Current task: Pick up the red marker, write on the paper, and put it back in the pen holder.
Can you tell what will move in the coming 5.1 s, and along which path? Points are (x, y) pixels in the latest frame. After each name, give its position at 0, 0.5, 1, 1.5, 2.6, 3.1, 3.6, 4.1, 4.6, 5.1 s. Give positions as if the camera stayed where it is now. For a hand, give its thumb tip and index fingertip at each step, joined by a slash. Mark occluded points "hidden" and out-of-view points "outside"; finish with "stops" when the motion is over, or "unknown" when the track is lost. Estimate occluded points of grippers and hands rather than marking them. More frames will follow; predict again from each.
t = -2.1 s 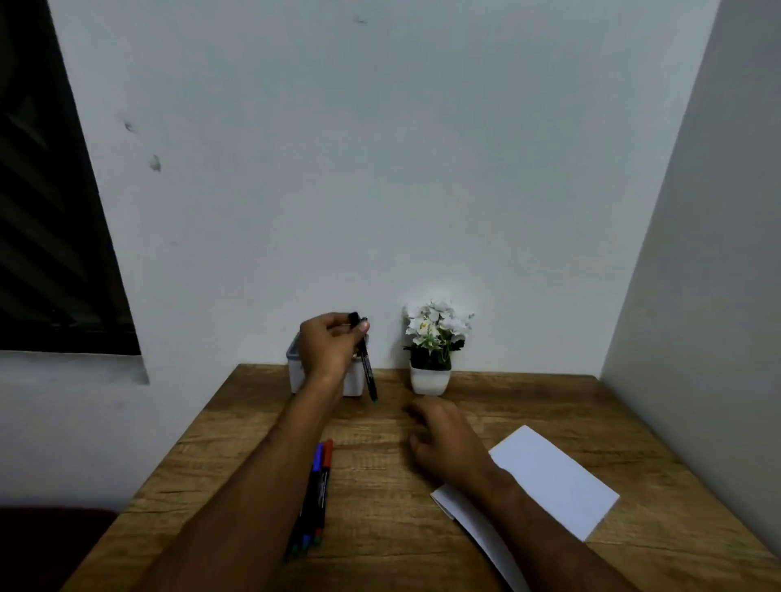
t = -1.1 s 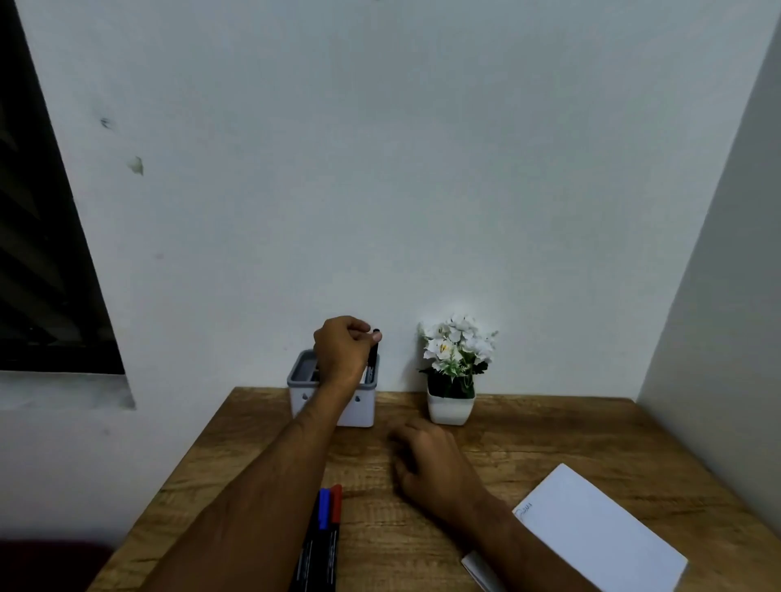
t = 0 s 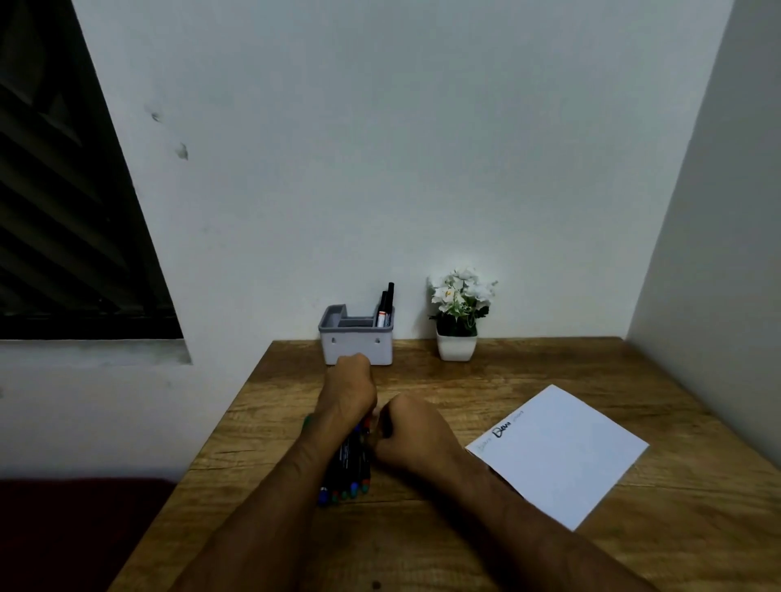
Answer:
red marker: (366, 454) (400, 446) (442, 407) (485, 420) (582, 377) (565, 387) stops
red marker cap: (369, 422) (392, 420) (429, 382) (412, 351) (445, 405) stops
left hand: (370, 394)/(368, 385) (391, 397)/(380, 394) (432, 379)/(432, 381) (413, 344)/(413, 350) (497, 419)/(513, 410) (495, 421)/(512, 394) stops
right hand: (369, 432)/(390, 444) (393, 435)/(405, 433) (423, 397)/(435, 410) (478, 398)/(473, 420) (553, 384)/(553, 384) (541, 399)/(540, 405) (536, 401)/(533, 406) (539, 398)/(536, 403) stops

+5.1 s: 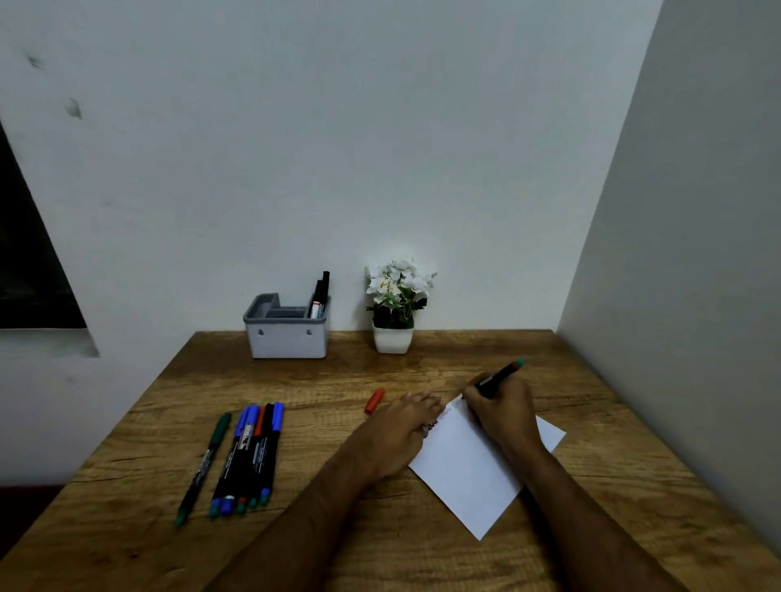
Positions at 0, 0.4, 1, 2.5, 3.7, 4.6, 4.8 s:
red marker: (495, 380) (518, 374) (500, 377) (423, 381) (329, 339) (318, 291) (317, 295)
red marker cap: (373, 400) (373, 400) hidden (370, 358) (310, 302) (318, 282) (319, 284)
left hand: (423, 418)/(445, 393) (428, 415)/(443, 390) (418, 396)/(426, 397) (362, 352)/(360, 354) (323, 311)/(313, 297) (314, 300)/(312, 290) (303, 300)/(305, 291)
right hand: (468, 388)/(468, 394) (492, 378)/(487, 387) (477, 367)/(468, 363) (422, 382)/(412, 371) (353, 384)/(356, 356) (332, 367)/(329, 359) (329, 372)/(330, 367)

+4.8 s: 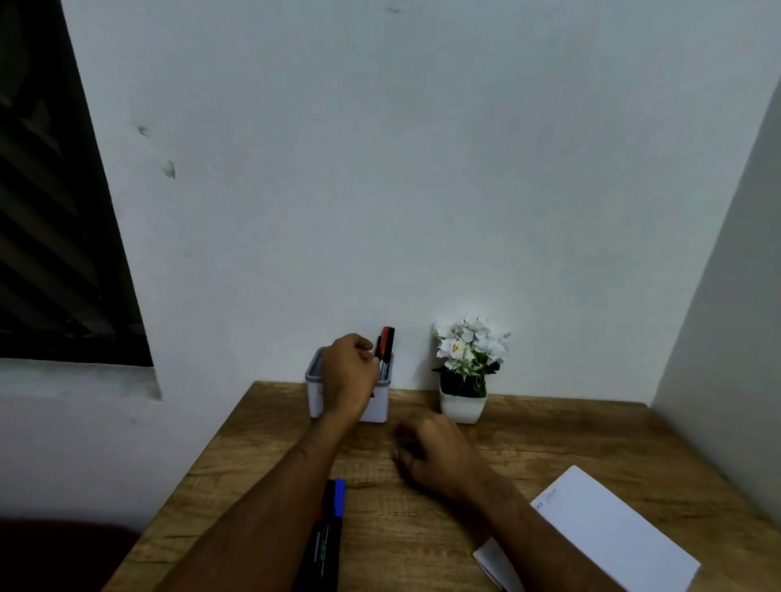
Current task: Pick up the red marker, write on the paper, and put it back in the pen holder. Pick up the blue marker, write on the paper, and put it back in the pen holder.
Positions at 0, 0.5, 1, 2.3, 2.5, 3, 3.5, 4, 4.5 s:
blue marker: (334, 535) (334, 535) (332, 560) (460, 502) (508, 520) (608, 487) (659, 476) (618, 474) (611, 472)
blue marker cap: (339, 498) (339, 498) (339, 509) (415, 429) (409, 424) (424, 455) (439, 487) stops
left hand: (369, 360)/(371, 351) (352, 432)/(346, 425) (345, 470)/(348, 461) (400, 433)/(411, 427) (408, 409)/(403, 414) (460, 477)/(441, 472) (526, 506)/(542, 486) (532, 513)/(546, 489) (531, 514)/(546, 491)
right hand: (395, 447)/(396, 439) (382, 470)/(375, 460) (339, 536)/(359, 546) (446, 461)/(446, 486) (492, 463)/(490, 491) (596, 457)/(573, 444) (598, 458)/(597, 457) (577, 479)/(578, 489) (574, 478)/(577, 493)

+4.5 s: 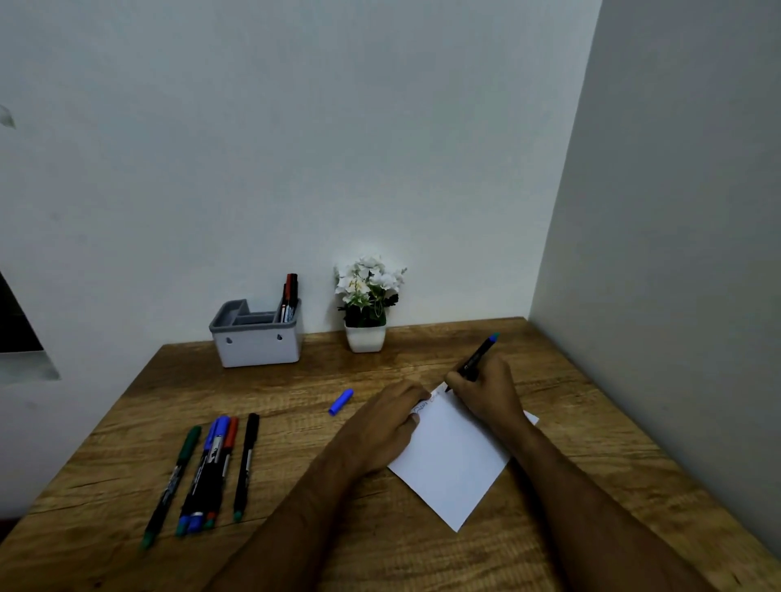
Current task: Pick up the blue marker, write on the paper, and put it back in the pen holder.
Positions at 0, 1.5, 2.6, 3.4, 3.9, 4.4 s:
blue marker: (472, 361) (480, 358) (461, 356) (416, 347) (396, 359) (390, 357)
blue marker cap: (340, 402) (340, 402) hidden (346, 356) (349, 343) (360, 344)
left hand: (416, 407)/(430, 389) (417, 409)/(431, 390) (361, 387)/(372, 374) (341, 350)/(344, 348) (344, 341)/(344, 339) (358, 344)/(355, 340)
right hand: (453, 376)/(453, 385) (460, 373)/(460, 380) (447, 348)/(435, 339) (419, 349)/(409, 335) (401, 360)/(396, 352) (395, 359)/(389, 355)

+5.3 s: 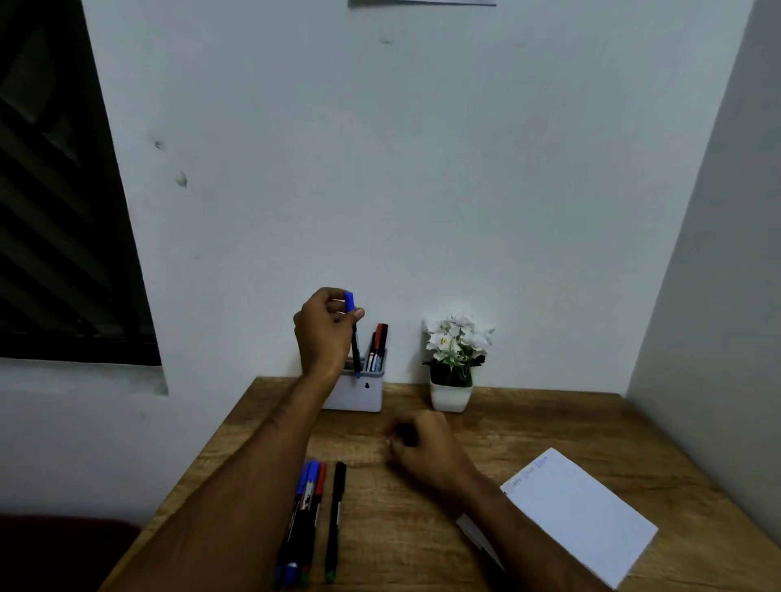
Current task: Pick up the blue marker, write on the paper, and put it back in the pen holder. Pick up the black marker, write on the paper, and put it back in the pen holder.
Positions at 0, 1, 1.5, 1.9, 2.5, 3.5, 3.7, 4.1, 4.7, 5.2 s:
blue marker: (354, 334) (364, 352) stops
blue marker cap: (350, 304) (365, 345) stops
black marker: (336, 520) (336, 520) (331, 539) (386, 521) (456, 527) (576, 479) (585, 479) (576, 476) (554, 509) (551, 515)
black marker cap: (339, 478) (339, 478) (341, 480) (376, 458) (376, 410) (444, 446) stops
left hand: (361, 310)/(349, 298) (359, 387)/(354, 377) (347, 449)/(342, 436) (385, 448)/(371, 445) (380, 413)/(387, 397) (439, 436)/(445, 425) (474, 477)/(498, 470) (481, 494)/(508, 470) (483, 496)/(503, 476) (484, 496)/(508, 479)
right hand: (392, 436)/(380, 434) (385, 436)/(374, 438) (337, 505)/(353, 508) (372, 474)/(389, 476) (435, 477)/(434, 489) (519, 457)/(510, 449) (530, 453)/(518, 467) (523, 454)/(518, 462) (506, 499)/(503, 501) (499, 499)/(499, 513)

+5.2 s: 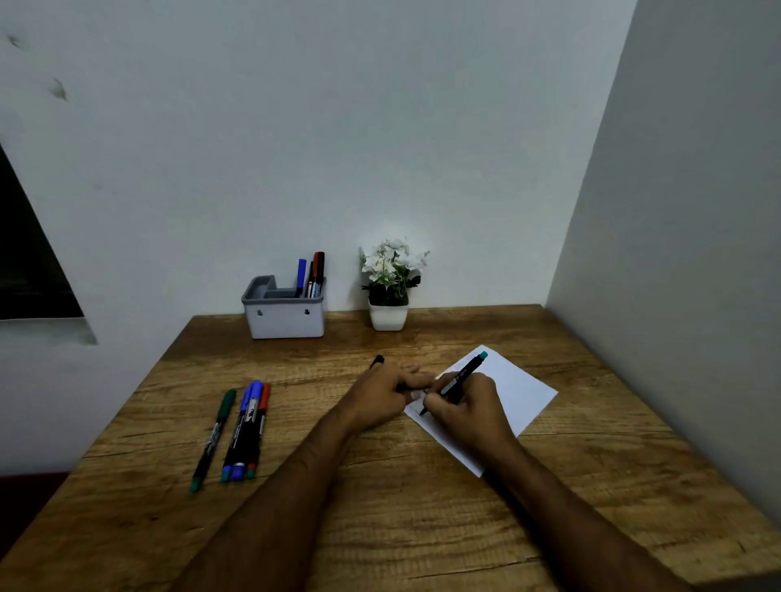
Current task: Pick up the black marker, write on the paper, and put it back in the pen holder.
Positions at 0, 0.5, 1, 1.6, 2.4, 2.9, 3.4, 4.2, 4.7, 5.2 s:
black marker: (455, 382) (455, 379) (459, 377) (464, 376) (472, 369) (457, 361) (443, 353) (432, 355) (375, 328) (275, 271)
black marker cap: (377, 361) (377, 361) (377, 361) (377, 361) hidden hidden (370, 334) (401, 340) (346, 306) (269, 239)
left hand: (418, 395)/(439, 378) (418, 393)/(437, 374) (415, 393)/(438, 375) (415, 394)/(437, 377) (404, 367)/(410, 349) (370, 361)/(378, 363) (369, 331)/(370, 323) (397, 341)/(397, 332) (360, 317)/(351, 302) (279, 254)/(268, 238)
right hand: (428, 392)/(427, 402) (431, 391)/(428, 401) (435, 388)/(434, 400) (438, 387)/(439, 399) (445, 369)/(444, 360) (459, 356)/(443, 352) (440, 356)/(437, 344) (427, 354)/(421, 351) (369, 354)/(375, 333) (327, 356)/(328, 354)

